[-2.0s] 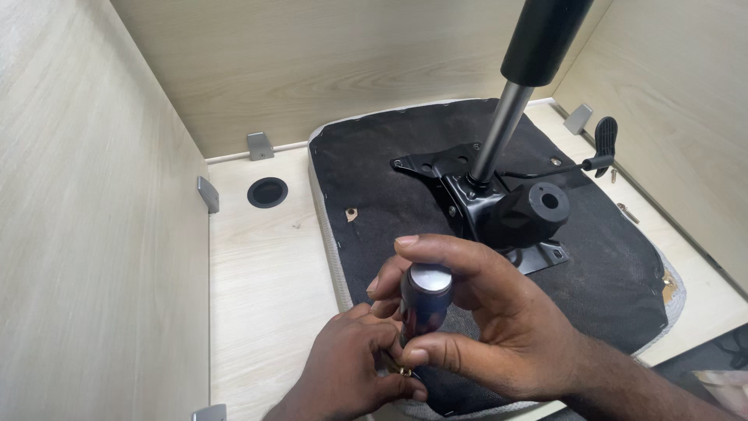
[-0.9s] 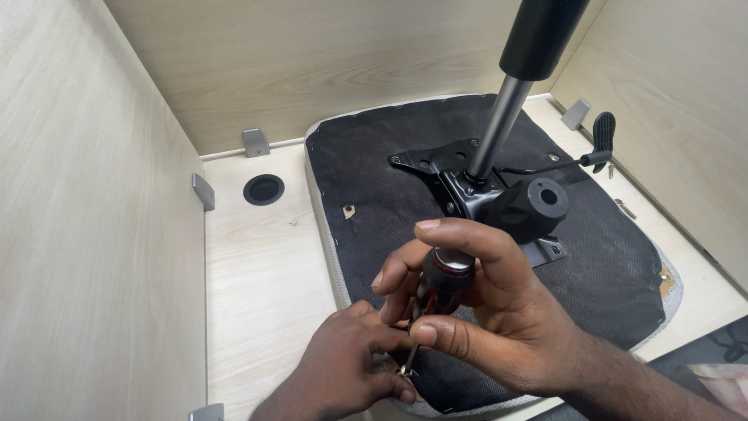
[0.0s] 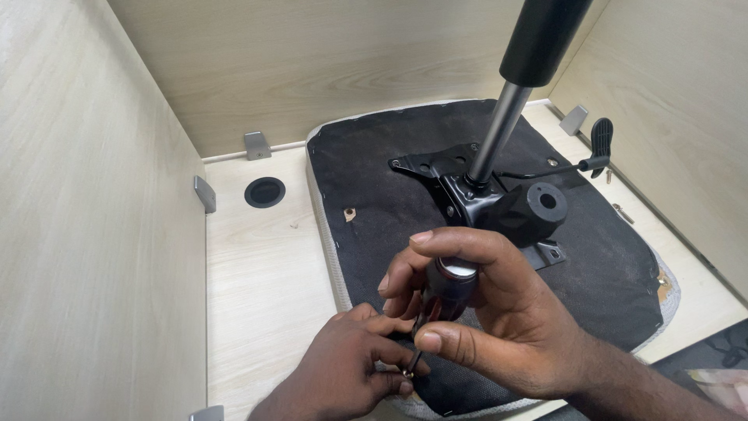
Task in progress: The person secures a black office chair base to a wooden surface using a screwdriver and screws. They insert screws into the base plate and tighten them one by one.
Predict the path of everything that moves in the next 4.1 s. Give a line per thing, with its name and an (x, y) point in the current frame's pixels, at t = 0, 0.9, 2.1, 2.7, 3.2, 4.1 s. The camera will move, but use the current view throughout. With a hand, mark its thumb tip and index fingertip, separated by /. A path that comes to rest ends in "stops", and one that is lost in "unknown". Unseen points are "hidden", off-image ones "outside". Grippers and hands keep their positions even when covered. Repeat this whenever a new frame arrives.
left hand: (418, 389)/(421, 377) (412, 389)/(406, 385) (417, 392)/(410, 379) (418, 387)/(393, 379) (424, 394)/(425, 370) (405, 378)/(402, 346)
right hand: (430, 333)/(417, 239) (430, 327)/(424, 239) (426, 332)/(423, 243) (434, 332)/(430, 235) (440, 329)/(435, 229) (432, 341)/(426, 231)

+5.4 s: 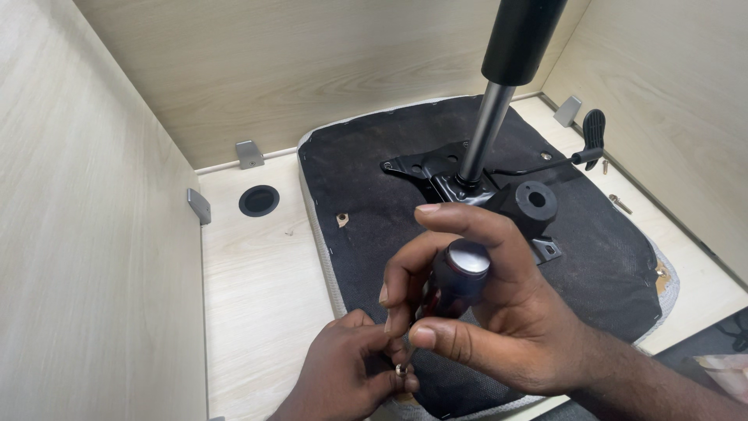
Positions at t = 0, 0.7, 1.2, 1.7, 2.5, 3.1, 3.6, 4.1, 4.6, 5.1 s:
dark red-handled screwdriver: (443, 295) (579, 196) (581, 232) (610, 219) (714, 200) (711, 282) (725, 287) (729, 277) (674, 202) (641, 213)
brass-coloured screw: (400, 370) (402, 304) (494, 259) (545, 224) (679, 203) (655, 236) (653, 228) (665, 232) stops
left hand: (416, 385)/(396, 370) (409, 311)/(407, 305) (511, 263)/(506, 255) (552, 225)/(543, 239) (697, 234)/(671, 221) (663, 294)/(656, 259) (667, 291)/(654, 257) outside/(740, 57) (543, 182)/(532, 171) (482, 171)/(459, 136)
right hand: (420, 327)/(421, 204) (539, 218)/(583, 164) (538, 233)/(529, 227) (573, 227)/(554, 213) (696, 210)/(687, 201) (666, 242)/(665, 240) (664, 228)/(669, 220) (674, 208)/(672, 207) (650, 194)/(645, 200) (613, 204)/(613, 205)

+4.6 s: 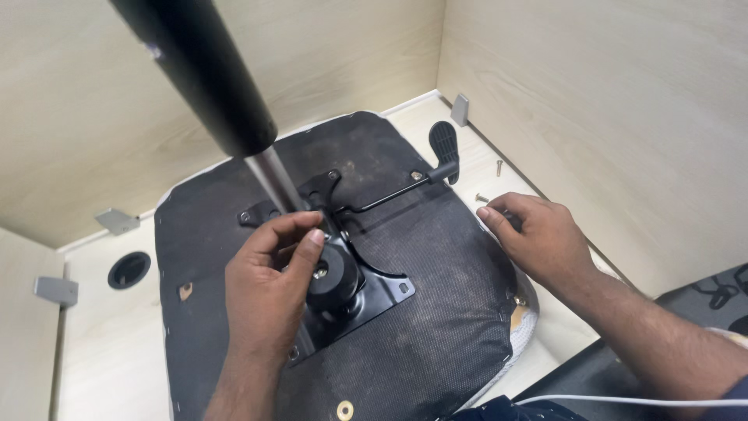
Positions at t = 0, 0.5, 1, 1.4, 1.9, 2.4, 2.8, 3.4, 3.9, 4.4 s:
dark red-handled screwdriver: (512, 221) (464, 244) (467, 256) (460, 251) (464, 261) (493, 280) (588, 264) (583, 268) (556, 292) (587, 279)
left hand: (319, 235)/(317, 220) (294, 213)/(268, 174) (301, 192)/(299, 169) (306, 192)/(298, 172) (304, 185)/(287, 161) (312, 186)/(299, 183) (302, 191)/(291, 190) (340, 312)/(338, 301) (500, 321)/(509, 297) (528, 316)/(534, 309)
right hand: (485, 216)/(490, 218) (431, 237)/(443, 234) (432, 249)/(443, 247) (424, 243)/(436, 241) (431, 258)/(442, 251) (451, 262)/(461, 251) (548, 265)/(556, 254) (555, 260)/(564, 242) (564, 275)/(582, 265) (573, 287)/(614, 238)

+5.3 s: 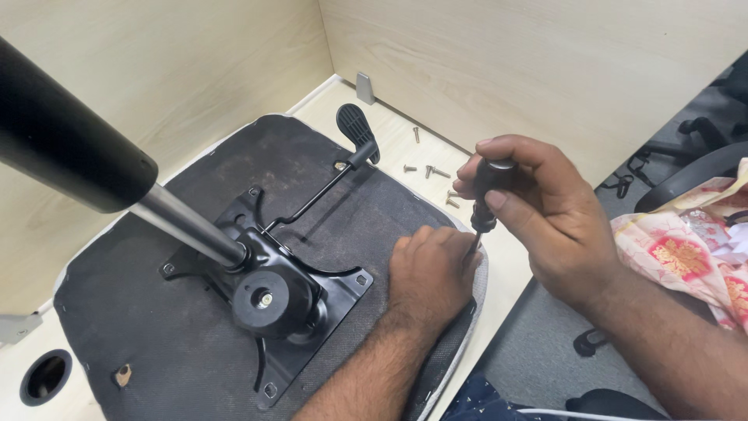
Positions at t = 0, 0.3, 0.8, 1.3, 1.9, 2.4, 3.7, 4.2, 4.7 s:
left hand: (479, 258)/(472, 245) (474, 258)/(471, 243) (477, 261)/(472, 242) (463, 256)/(473, 239) (465, 257)/(471, 246) (466, 258)/(470, 245) stops
right hand: (497, 203)/(486, 156) (507, 204)/(499, 156) (484, 218)/(501, 150) (487, 199)/(490, 155) (508, 194)/(503, 164) (496, 205)/(492, 150) (497, 207)/(480, 157) (479, 205)/(487, 144) (489, 192)/(487, 136)

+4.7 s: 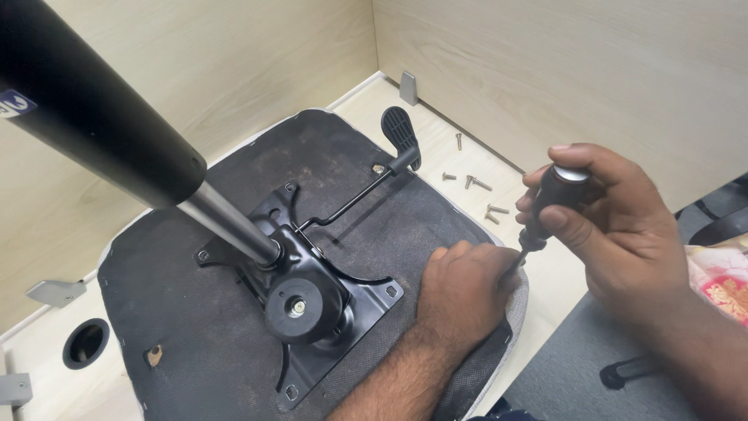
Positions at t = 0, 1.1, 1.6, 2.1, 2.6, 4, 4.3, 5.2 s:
dark red-handled screwdriver: (541, 222) (539, 219) (539, 205) (558, 213) (560, 219) (549, 218) stops
right hand: (552, 221)/(557, 158) (555, 227)/(557, 156) (550, 191)/(551, 128) (566, 170)/(552, 158) (568, 172)/(547, 174) (562, 210)/(565, 154) (550, 211)/(561, 151) (544, 224)/(560, 153)

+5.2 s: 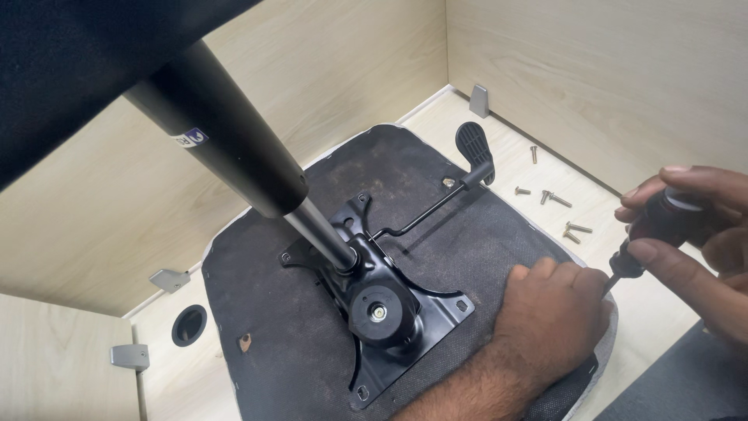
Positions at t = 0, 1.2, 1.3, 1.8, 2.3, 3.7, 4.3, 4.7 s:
dark red-handled screwdriver: (640, 246) (651, 242) (659, 248) (664, 248) (660, 254) (657, 256) (648, 257) (649, 263)
left hand: (608, 309)/(596, 293) (607, 311)/(600, 292) (614, 310)/(603, 287) (607, 310)/(609, 291) (597, 306)/(613, 287) stops
right hand: (638, 250)/(662, 175) (641, 245)/(668, 177) (642, 247)/(671, 178) (642, 242)/(665, 178) (646, 241)/(660, 186) (640, 239)/(660, 179) (634, 240)/(648, 184) (640, 241)/(649, 193)

